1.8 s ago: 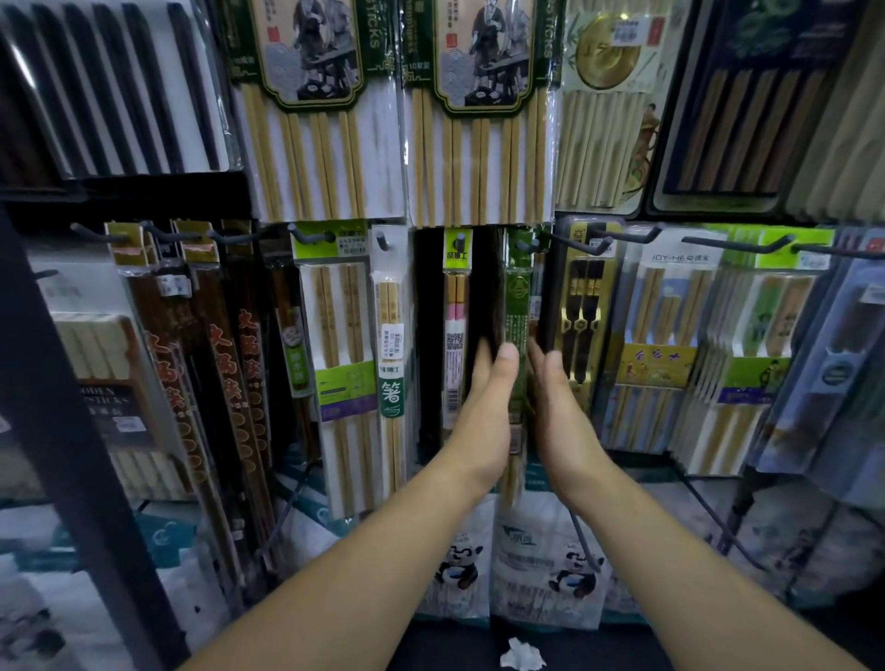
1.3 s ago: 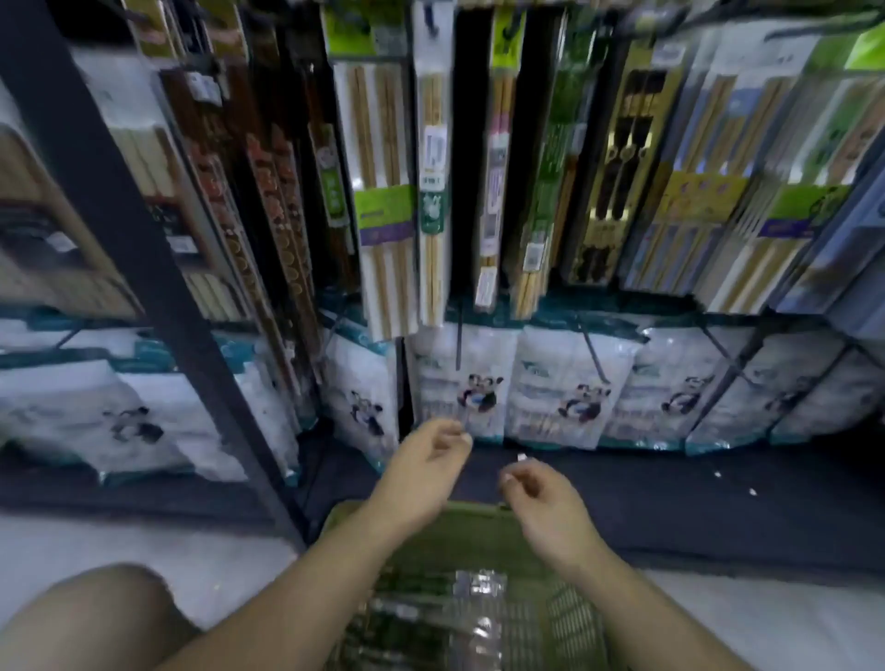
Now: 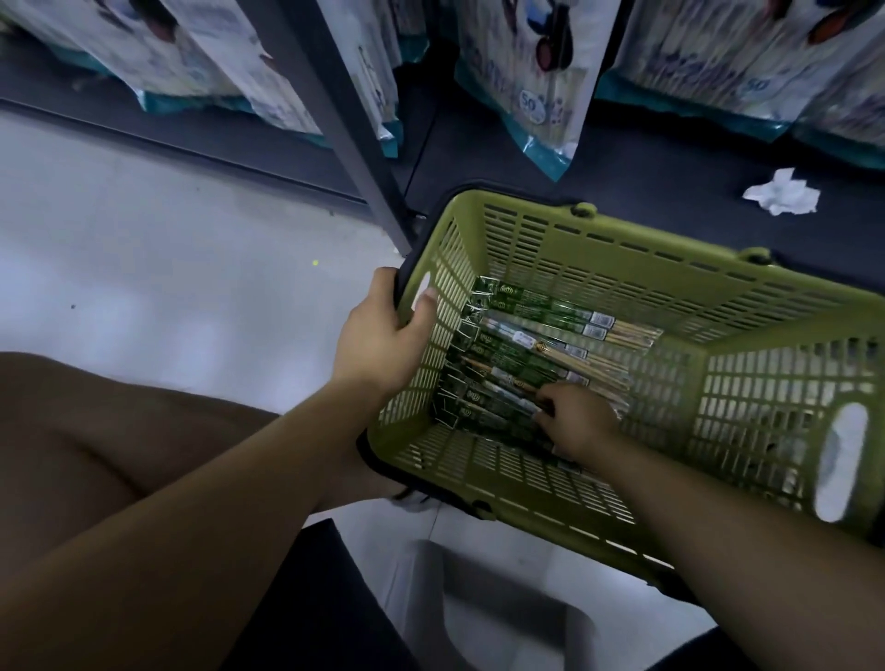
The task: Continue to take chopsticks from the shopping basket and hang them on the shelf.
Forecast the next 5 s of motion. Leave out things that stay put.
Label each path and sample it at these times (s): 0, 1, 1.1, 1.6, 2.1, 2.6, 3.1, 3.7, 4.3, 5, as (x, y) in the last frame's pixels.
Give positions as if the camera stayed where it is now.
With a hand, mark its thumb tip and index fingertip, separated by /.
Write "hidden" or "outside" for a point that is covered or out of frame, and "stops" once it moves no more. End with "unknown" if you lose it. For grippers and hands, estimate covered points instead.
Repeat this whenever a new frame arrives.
bunch of green-topped chopstick packs: (519, 412) (403, 314) (410, 313) (416, 324) (432, 298) (430, 329) (431, 327) (453, 317) (440, 310) (428, 313)
orange-patterned chopstick pack: hidden hidden hidden hidden hidden hidden hidden (454, 321) (441, 310) (434, 303)
left hand: (429, 289)/(414, 299) (404, 253)/(424, 280) (414, 255)/(433, 283) (426, 262)/(435, 291) (431, 257)/(440, 269) (444, 269)/(441, 297) (446, 265)/(446, 290) (487, 292)/(463, 279) (468, 280)/(449, 274) (459, 281)/(443, 277)
right hand: (533, 411)/(536, 402) (531, 429)/(532, 397) (532, 429)/(532, 404) (543, 392)/(555, 385) (486, 360)/(487, 354) (528, 445)/(529, 423) (533, 433)/(536, 436) (459, 347)/(481, 371) (500, 375)/(510, 367) (532, 447)/(531, 427)

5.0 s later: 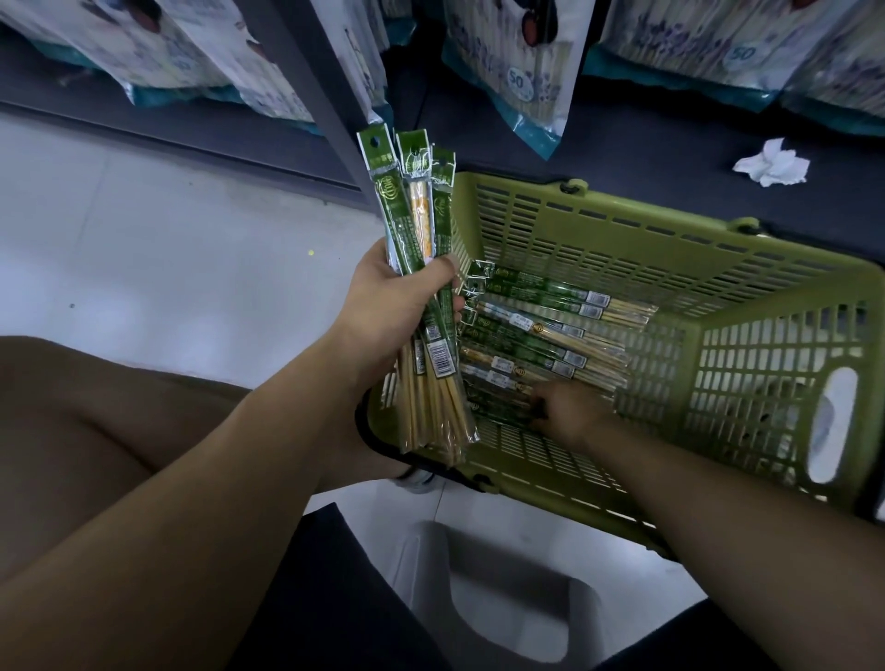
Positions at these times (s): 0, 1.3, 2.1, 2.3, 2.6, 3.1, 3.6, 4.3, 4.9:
bunch of green-topped chopstick packs: (425, 297) (558, 296) hidden hidden hidden hidden hidden hidden hidden
orange-patterned chopstick pack: (430, 284) (549, 290) hidden hidden hidden hidden hidden hidden hidden
green-backed chopstick pack: (422, 291) (544, 290) hidden hidden hidden hidden hidden hidden hidden
left hand: (453, 261)/(438, 258) (641, 215)/(553, 184) unknown
right hand: (532, 426)/(531, 407) (591, 291)/(594, 305) unknown

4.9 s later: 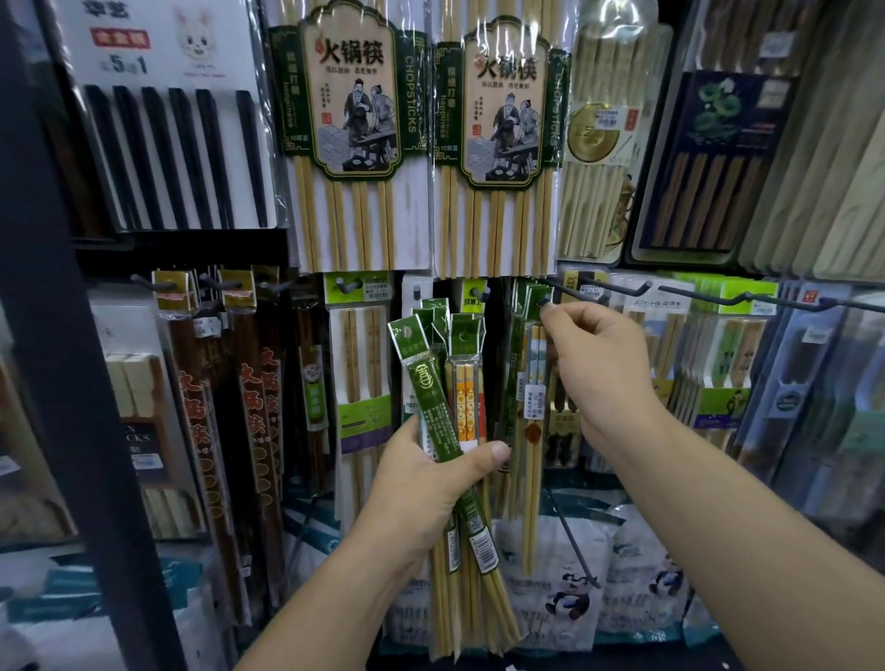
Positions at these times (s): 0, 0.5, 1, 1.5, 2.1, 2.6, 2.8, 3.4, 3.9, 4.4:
blue-patterned chopstick pack: (532, 426) (524, 406) hidden hidden hidden hidden hidden hidden hidden hidden
red-banded chopstick pack: hidden (491, 476) (522, 456) (543, 441) (545, 430) (523, 410) (523, 410) hidden hidden hidden
orange-patterned chopstick pack: (470, 470) (475, 480) (467, 475) (464, 471) (466, 472) (475, 484) (479, 487) (530, 438) (540, 428) (524, 409)
left hand: (506, 445)/(483, 421) (517, 460)/(490, 419) (500, 443)/(480, 433) (493, 444)/(472, 437) (497, 445)/(473, 436) (511, 460)/(492, 437) (514, 462)/(497, 437) (475, 416)/(479, 435) (476, 424)/(481, 450) (516, 452)/(492, 427)
right hand: (547, 306)/(533, 322) (492, 358)/(492, 377) (526, 327)/(513, 345) (553, 299)/(545, 343) (545, 307)/(534, 344) (485, 364)/(484, 377) (484, 369)/(483, 377) (554, 312)/(543, 325) (546, 303)/(536, 331) (467, 372)/(478, 381)

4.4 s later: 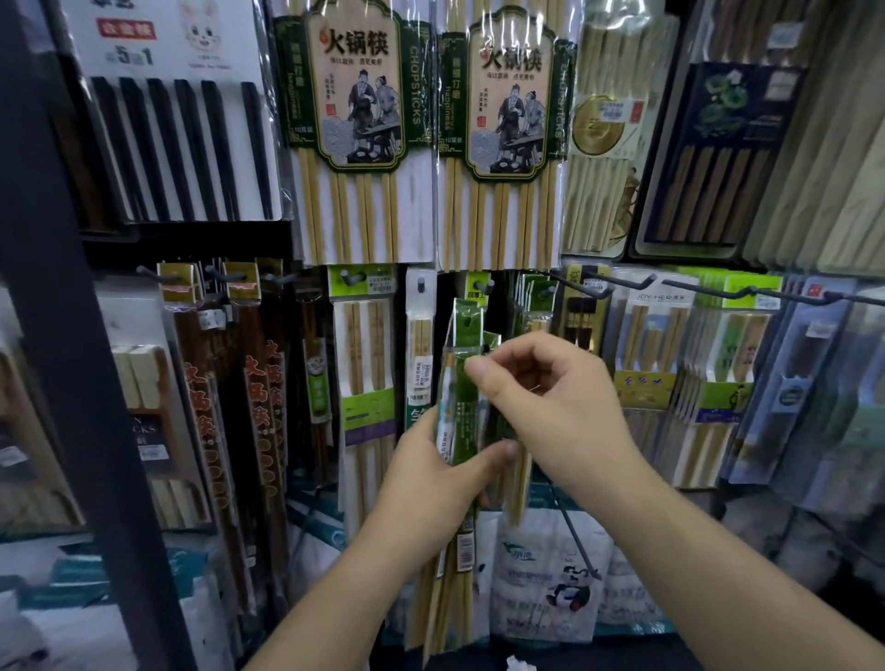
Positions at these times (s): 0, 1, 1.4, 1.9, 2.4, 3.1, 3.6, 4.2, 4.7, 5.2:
bunch of green-topped chopstick packs: (454, 477) (444, 468) (450, 469) (460, 471) (454, 463) (455, 463) (458, 469) (497, 481) (501, 470) (500, 478)
green-backed chopstick pack: (466, 470) (539, 438) (538, 417) (529, 412) hidden hidden hidden hidden hidden hidden
blue-patterned chopstick pack: (467, 473) (458, 475) (466, 480) (487, 485) (535, 430) (542, 426) (540, 421) (538, 413) (536, 406) (536, 406)
red-banded chopstick pack: hidden hidden hidden hidden hidden (470, 460) (474, 465) (523, 482) (606, 425) (588, 411)
left hand: (519, 443)/(495, 420) (466, 399)/(464, 433) (477, 406)/(478, 418) (497, 414)/(500, 410) (488, 408)/(486, 429) (491, 414)/(490, 430) (491, 413)/(492, 431) (543, 429)/(533, 427) (529, 420)/(538, 429) (534, 422)/(532, 431)
right hand: (471, 364)/(481, 373) (556, 293)/(543, 320) (549, 302)/(542, 335) (504, 354)/(497, 366) (557, 297)/(545, 319) (556, 295)/(549, 324) (551, 301)/(547, 330) (542, 362)/(533, 373) (619, 295)/(608, 313) (604, 307)/(588, 330)

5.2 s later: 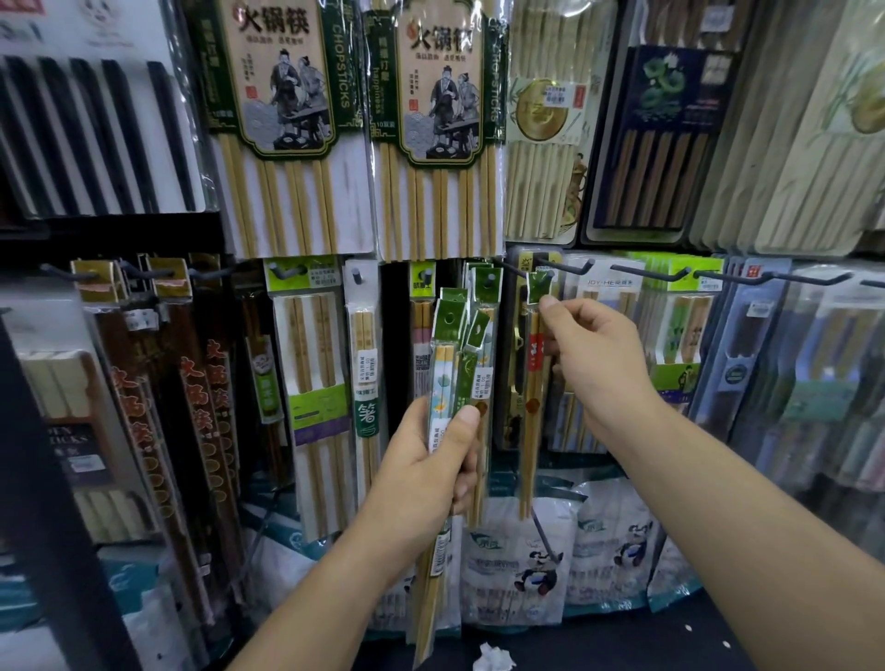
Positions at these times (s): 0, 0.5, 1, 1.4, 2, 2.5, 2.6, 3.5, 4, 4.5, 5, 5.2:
bunch of green-topped chopstick packs: (442, 470) (454, 469) (437, 463) (439, 465) (441, 474) (454, 473) (452, 472) (443, 466) (452, 463) (437, 462) (438, 481) (460, 469)
green-backed chopstick pack: (454, 473) (468, 474) (532, 420) (534, 417) (541, 407) (535, 404) (533, 403) (521, 397) hidden hidden hidden hidden
green-backed chopstick pack: hidden hidden (451, 456) (456, 457) (461, 464) (484, 456) (492, 443) (544, 421) (519, 396) (519, 396) (519, 396) hidden
blue-patterned chopstick pack: hidden hidden hidden hidden hidden hidden hidden (452, 464) (464, 463) (543, 417) (543, 414) (527, 399)
left hand: (475, 412)/(475, 421) (482, 414)/(492, 401) (453, 416)/(469, 424) (457, 418)/(474, 430) (464, 417)/(475, 408) (484, 424)/(504, 408) (481, 421)/(502, 408) (460, 419)/(482, 411) (470, 420)/(491, 416) (455, 417)/(483, 409) (443, 417)/(452, 431) (464, 418)/(471, 433)
right hand: (548, 293)/(533, 316) (502, 345)/(495, 351) (557, 286)/(547, 311) (559, 280)/(548, 304) (552, 292)/(548, 328) (512, 324)/(505, 348) (528, 311)/(517, 337) (558, 285)/(559, 319) (497, 339)/(490, 356) (557, 291)/(548, 312) (558, 300)/(552, 321) (563, 294)/(557, 320)

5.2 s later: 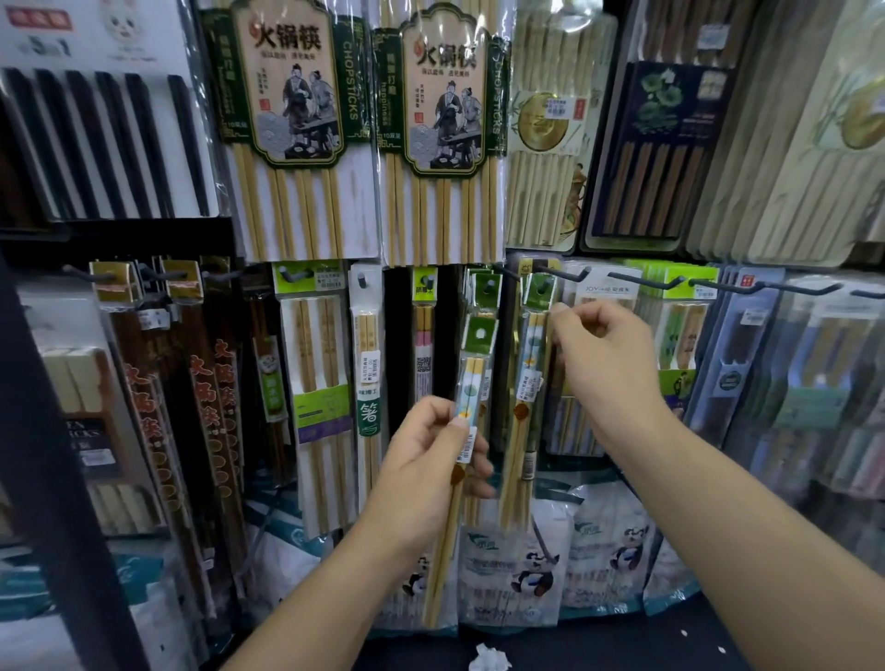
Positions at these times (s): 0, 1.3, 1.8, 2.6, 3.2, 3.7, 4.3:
bunch of green-topped chopstick packs: (458, 468) (533, 409) (533, 376) (519, 368) (518, 380) (518, 380) hidden
left hand: (462, 419)/(469, 434) (534, 378)/(534, 391) (550, 384)/(525, 372) (528, 335)/(504, 327) (533, 555)/(526, 539) outside outside
right hand: (560, 300)/(554, 325) (540, 302)/(539, 330) (538, 338)/(543, 353) (515, 402)/(514, 356) (546, 554)/(547, 528) outside outside

